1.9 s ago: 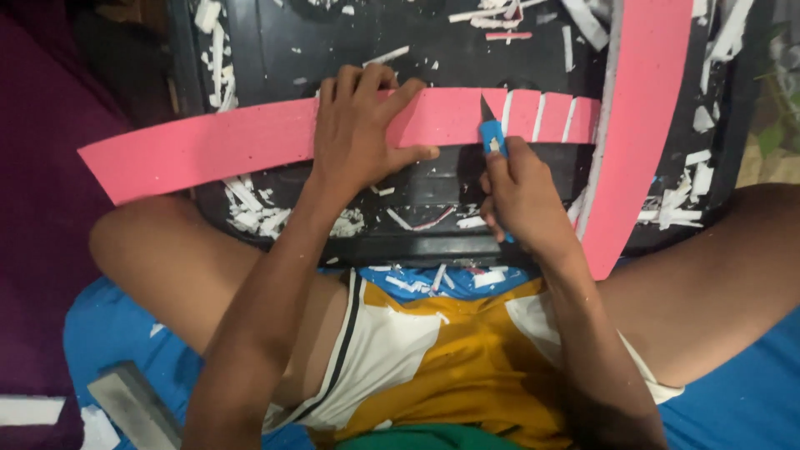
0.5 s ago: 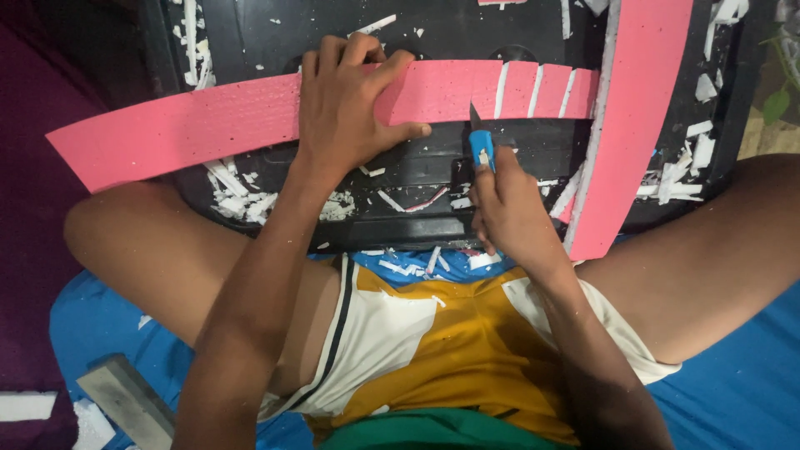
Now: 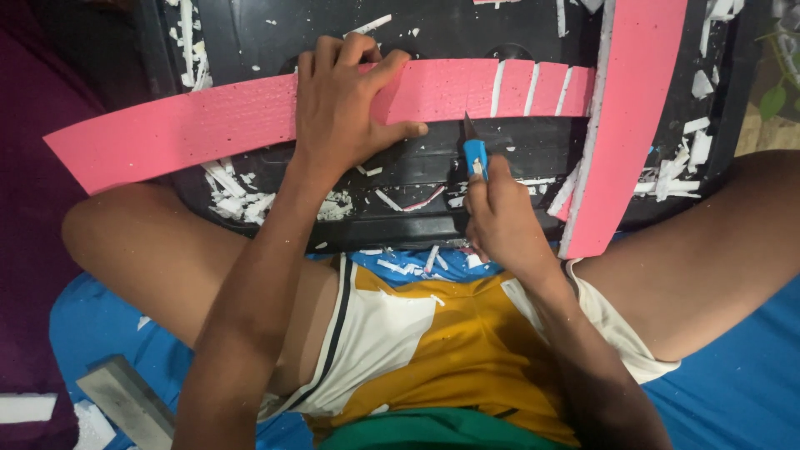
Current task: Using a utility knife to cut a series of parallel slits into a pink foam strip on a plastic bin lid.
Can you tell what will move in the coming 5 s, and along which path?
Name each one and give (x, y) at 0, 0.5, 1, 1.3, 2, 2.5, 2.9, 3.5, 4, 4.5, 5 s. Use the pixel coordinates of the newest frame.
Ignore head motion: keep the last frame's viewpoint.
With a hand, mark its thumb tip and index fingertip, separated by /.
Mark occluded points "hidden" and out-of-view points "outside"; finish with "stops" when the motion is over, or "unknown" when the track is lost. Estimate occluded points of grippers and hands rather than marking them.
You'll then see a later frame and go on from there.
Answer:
blue utility knife: (476, 160) (475, 163) (474, 165) (475, 166) (466, 120) (461, 119) (455, 117) (456, 128) (455, 141) (454, 152) (454, 164)
right hand: (475, 175)/(484, 194) (474, 177)/(481, 196) (474, 178)/(479, 197) (476, 182)/(481, 200) (460, 134)/(456, 145) (453, 135)/(451, 146) (449, 128)/(450, 144) (451, 140)/(444, 149) (448, 154)/(444, 167) (448, 170)/(444, 181) (449, 182)/(442, 191)

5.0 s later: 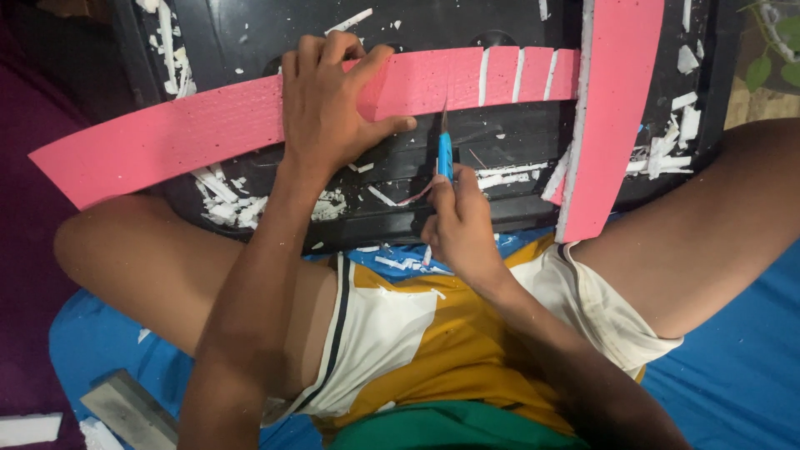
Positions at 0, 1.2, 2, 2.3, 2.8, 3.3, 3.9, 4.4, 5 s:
blue utility knife: (445, 156) (468, 109) (466, 103) (464, 127) (460, 163) (488, 108) (467, 101) (464, 125) (494, 103)
right hand: (441, 175)/(435, 185) (483, 116)/(449, 129) (481, 111)/(448, 128) (482, 138)/(447, 150) (475, 178)/(442, 184) (504, 117)/(467, 138) (479, 110)/(450, 128) (477, 142)/(449, 153) (506, 131)/(475, 135)

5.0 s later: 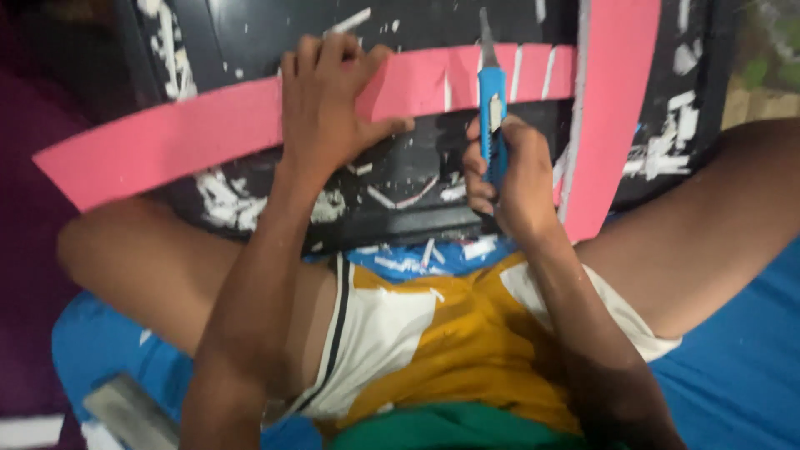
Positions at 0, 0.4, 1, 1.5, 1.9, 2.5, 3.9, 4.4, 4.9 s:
blue utility knife: (492, 103) (468, 107) (495, 91) (513, 106) (532, 103) (463, 78) (447, 64) (445, 74) (454, 86)
curved pink foam strip with slits: (276, 111) (276, 111) (276, 111) (267, 109) (233, 91) (268, 100) (259, 86) stops
left hand: (424, 125)/(382, 58) (420, 126)/(383, 57) (415, 121)/(380, 54) (413, 123)/(378, 47) (377, 92)/(339, 13) (419, 96)/(374, 45) stops
right hand: (505, 130)/(474, 134) (480, 120)/(452, 136) (509, 105)/(478, 117) (524, 109)/(494, 123) (513, 125)/(506, 115) (454, 77)/(455, 108) (445, 76)/(449, 113) (442, 89)/(445, 119) (459, 115)/(454, 108)

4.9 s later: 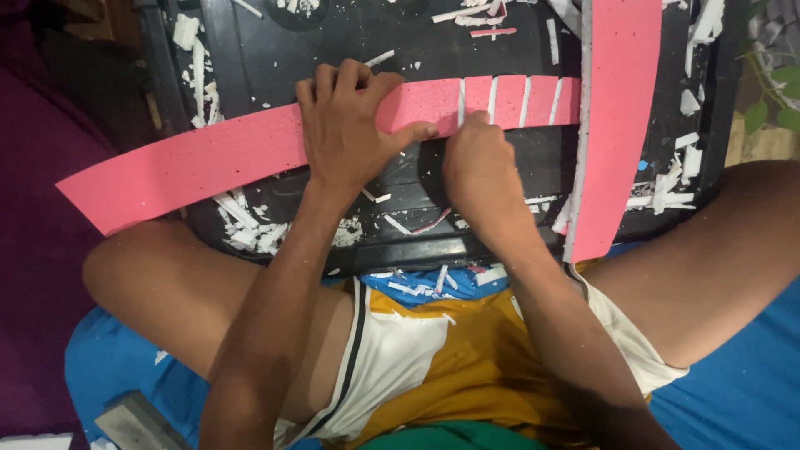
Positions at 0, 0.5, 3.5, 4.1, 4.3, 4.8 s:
blue utility knife: (474, 124) (480, 133) (471, 164) (446, 176) (442, 174) (434, 171)
wide plain pink foam strip: (625, 55) (625, 55) (625, 55) (635, 30) (633, 28) outside
right hand: (474, 147)/(468, 139) (476, 138)/(479, 161) (469, 169)/(460, 167) (440, 180)/(444, 172) (436, 182)/(442, 173) (426, 209)/(428, 201)

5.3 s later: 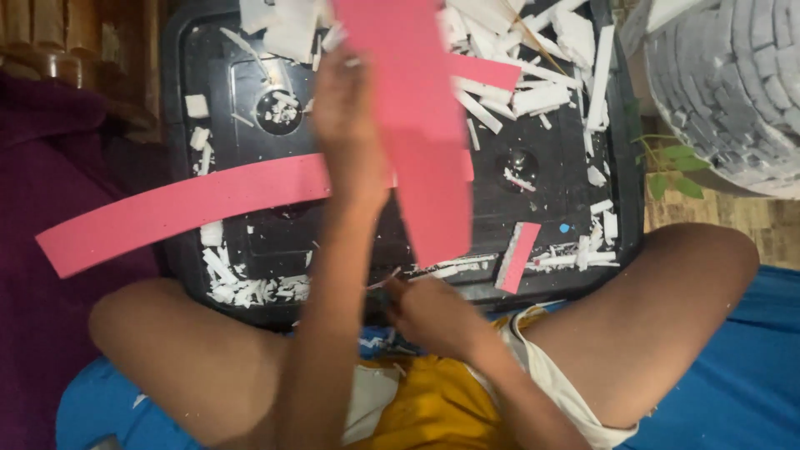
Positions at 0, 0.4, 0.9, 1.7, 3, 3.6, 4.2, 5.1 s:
blue utility knife: (455, 225) (539, 211) (387, 147) (331, 85) (350, 111) (373, 143) (397, 176) (439, 231)
wide plain pink foam strip: (406, 75) (365, 207) (384, 212) (376, 190) (385, 199) (383, 199) (382, 202) (388, 204)
left hand: (367, 77)/(355, 55) (394, 298)/(389, 288) (395, 282)/(373, 273) (322, 129)/(296, 101) (327, 131)/(298, 104) stops
right hand: (392, 310)/(403, 308) (527, 215)/(531, 248) (387, 156)/(399, 153) (336, 91)/(351, 111) (386, 134)/(392, 144) (410, 161)/(411, 177) (436, 195)/(435, 210) (472, 250)/(468, 259)

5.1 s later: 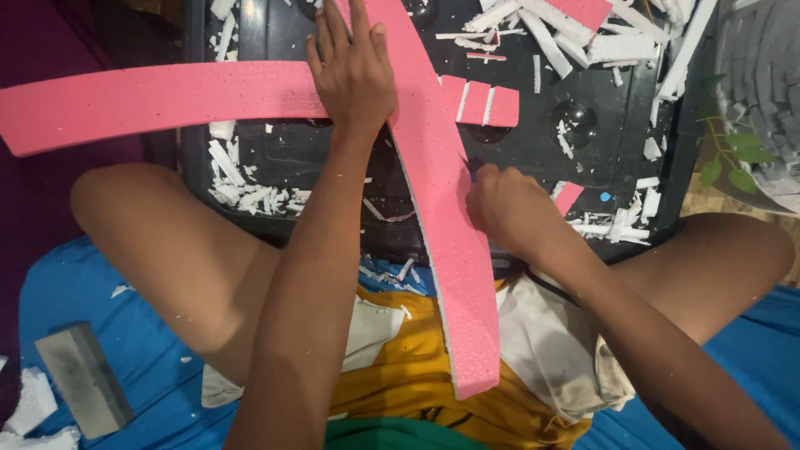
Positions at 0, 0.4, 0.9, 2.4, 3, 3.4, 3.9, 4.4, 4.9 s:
blue utility knife: (474, 176) (493, 226) (534, 200) (581, 87) (595, 83) (694, 76) (729, 77) (739, 52) (740, 42)
wide plain pink foam strip: (426, 135) (428, 137) (424, 141) (502, 133) (510, 134) (590, 141) (636, 154) (641, 152) (644, 157)
left hand: (376, 27)/outside (378, 26)/outside (371, 20)/outside (476, 7)/(482, 17) (473, 11)/(484, 24) outside/(548, 3) (640, 18)/(627, 25) (665, 48)/(649, 61) (656, 47)/(649, 67)
right hand: (505, 204)/(498, 212) (531, 251)/(517, 264) (529, 207)/(548, 230) (543, 94)/(559, 94) (555, 96)/(575, 98) (658, 87)/(665, 94) (687, 94)/(695, 92) (694, 67)/(706, 66) (706, 58)/(714, 57)

